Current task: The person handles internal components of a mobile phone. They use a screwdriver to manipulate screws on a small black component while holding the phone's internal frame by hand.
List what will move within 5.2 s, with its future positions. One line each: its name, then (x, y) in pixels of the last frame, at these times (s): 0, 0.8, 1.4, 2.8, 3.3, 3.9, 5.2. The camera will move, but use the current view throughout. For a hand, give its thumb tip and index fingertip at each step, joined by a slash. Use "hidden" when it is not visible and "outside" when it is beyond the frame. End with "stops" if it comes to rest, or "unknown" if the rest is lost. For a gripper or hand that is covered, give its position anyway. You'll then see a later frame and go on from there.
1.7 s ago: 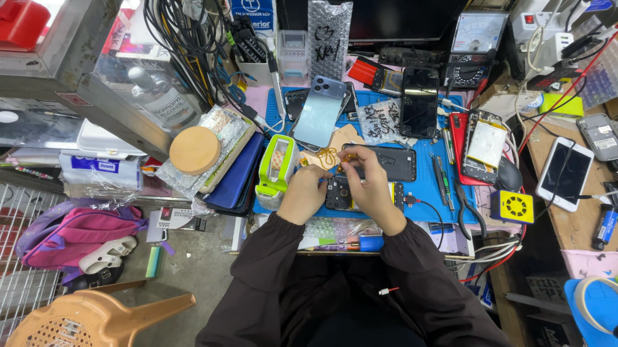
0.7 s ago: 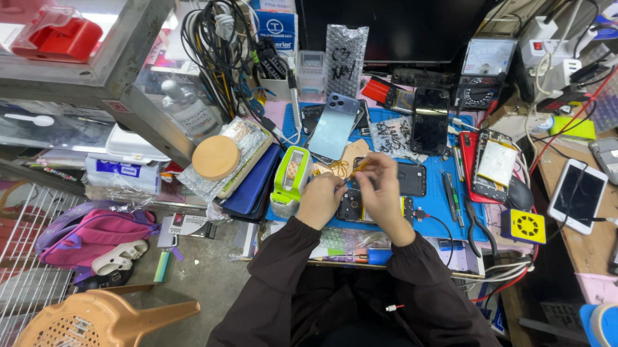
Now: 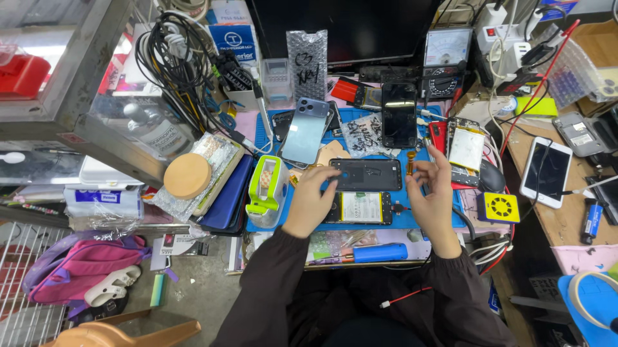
left hand: (337, 185)/(336, 172) (325, 224)/(319, 181) (321, 222)/(317, 183) (312, 235)/(319, 221) (311, 234)/(316, 220) (314, 235)/(319, 220) (318, 226)/(319, 220)
right hand: (409, 178)/(424, 151) (351, 223)/(344, 194) (333, 218)/(327, 195) (332, 205)/(327, 191) (333, 207)/(327, 191) (332, 206)/(327, 192) (329, 215)/(325, 192)

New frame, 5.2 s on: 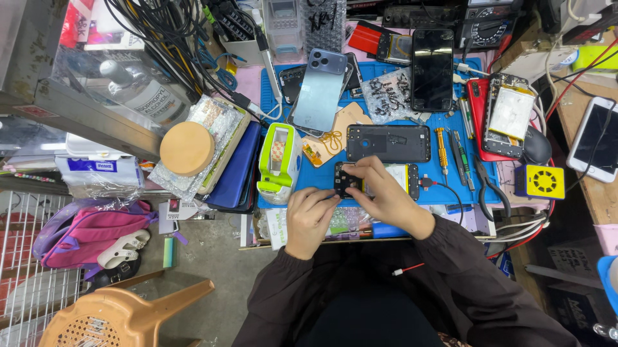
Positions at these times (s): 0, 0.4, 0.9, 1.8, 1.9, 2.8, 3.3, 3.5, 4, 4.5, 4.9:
small black motherboard cover plate: (348, 180) (348, 180) (348, 180) (366, 176) (361, 177) (348, 181) stops
right hand: (349, 192)/(345, 167) (348, 191)/(345, 165) (349, 191)/(345, 167) (366, 181)/(367, 158) (362, 182)/(361, 160) (348, 186)/(344, 167) (350, 185)/(348, 168) (349, 184)/(347, 167) (351, 189)/(345, 172) (349, 189)/(345, 166) (348, 188)/(346, 164)

